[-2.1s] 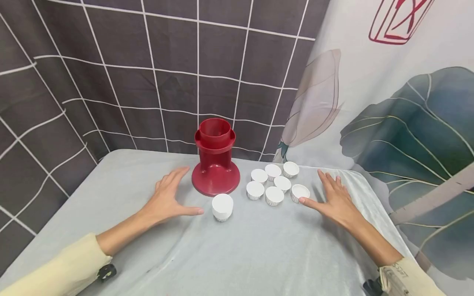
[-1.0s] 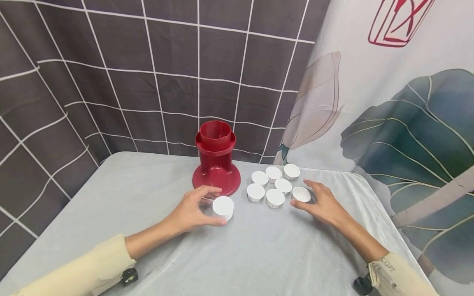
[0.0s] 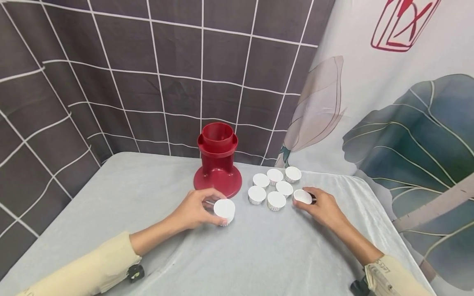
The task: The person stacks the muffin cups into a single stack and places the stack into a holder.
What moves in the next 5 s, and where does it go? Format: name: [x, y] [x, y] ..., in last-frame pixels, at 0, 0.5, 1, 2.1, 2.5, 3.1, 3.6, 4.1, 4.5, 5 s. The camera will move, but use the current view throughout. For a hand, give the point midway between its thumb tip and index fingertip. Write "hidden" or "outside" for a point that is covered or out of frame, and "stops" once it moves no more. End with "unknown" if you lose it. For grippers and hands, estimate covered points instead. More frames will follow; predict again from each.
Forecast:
white paper muffin cup: [302, 197] [305, 193] [305, 181] [270, 182] [259, 184] [243, 189] [231, 198] [227, 200] [225, 205] [225, 207]
right hand: [302, 197] [305, 191] [304, 179] [270, 181] [258, 184] [241, 190] [228, 199] [224, 201] [223, 206] [223, 209]

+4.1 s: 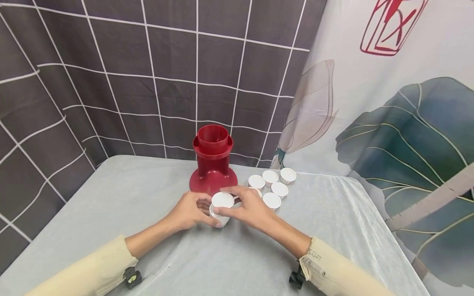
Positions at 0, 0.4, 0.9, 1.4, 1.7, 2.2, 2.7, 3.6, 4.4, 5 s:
right hand: [219, 202] [218, 207] [219, 210] [219, 210] [219, 210] [225, 210] [238, 210] [264, 205] [278, 204] [273, 200]

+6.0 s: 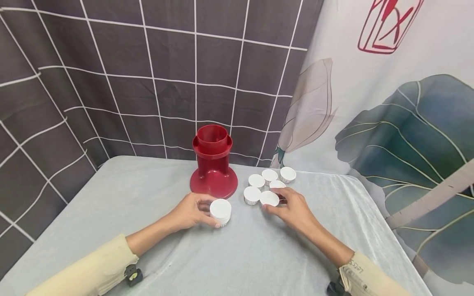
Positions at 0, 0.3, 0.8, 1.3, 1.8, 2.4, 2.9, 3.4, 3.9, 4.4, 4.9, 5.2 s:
white paper muffin cup: [270, 199] [269, 196] [262, 194] [251, 192] [241, 194] [232, 194] [225, 197] [222, 199] [221, 204] [221, 207] stops
right hand: [271, 200] [270, 196] [263, 193] [252, 193] [241, 194] [231, 195] [225, 198] [221, 201] [220, 205] [221, 208] stops

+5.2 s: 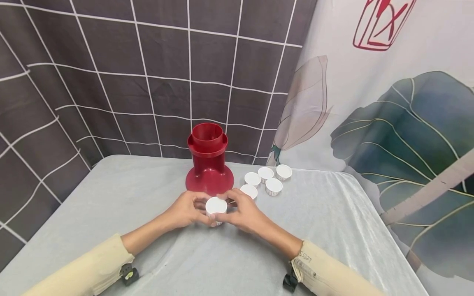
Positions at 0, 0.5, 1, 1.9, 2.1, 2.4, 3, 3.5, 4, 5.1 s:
right hand: [217, 210] [217, 210] [216, 209] [218, 208] [220, 208] [225, 202] [238, 191] [246, 188] [254, 186] [269, 179]

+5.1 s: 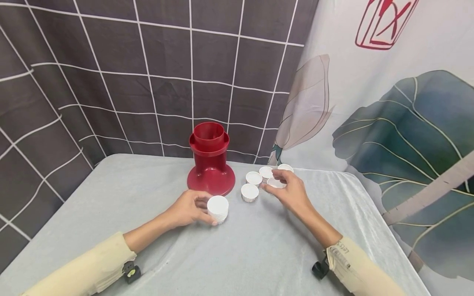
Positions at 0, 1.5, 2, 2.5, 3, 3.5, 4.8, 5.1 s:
white paper muffin cup: [275, 185] [276, 185] [276, 185] [277, 187] [275, 187] [273, 186] [255, 187] [248, 186]
right hand: [271, 178] [276, 184] [277, 183] [278, 186] [276, 186] [274, 184] [255, 185] [248, 186]

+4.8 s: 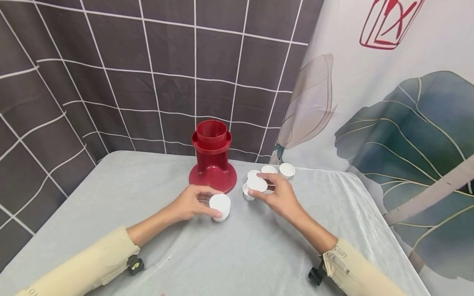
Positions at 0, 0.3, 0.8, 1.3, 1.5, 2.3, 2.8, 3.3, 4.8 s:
white paper muffin cup: [257, 185] [250, 184] [241, 186] [232, 189] [228, 190] [222, 197] [220, 201] stops
right hand: [257, 184] [250, 184] [240, 186] [231, 188] [226, 190] [220, 198] [219, 202] [219, 203] [219, 206]

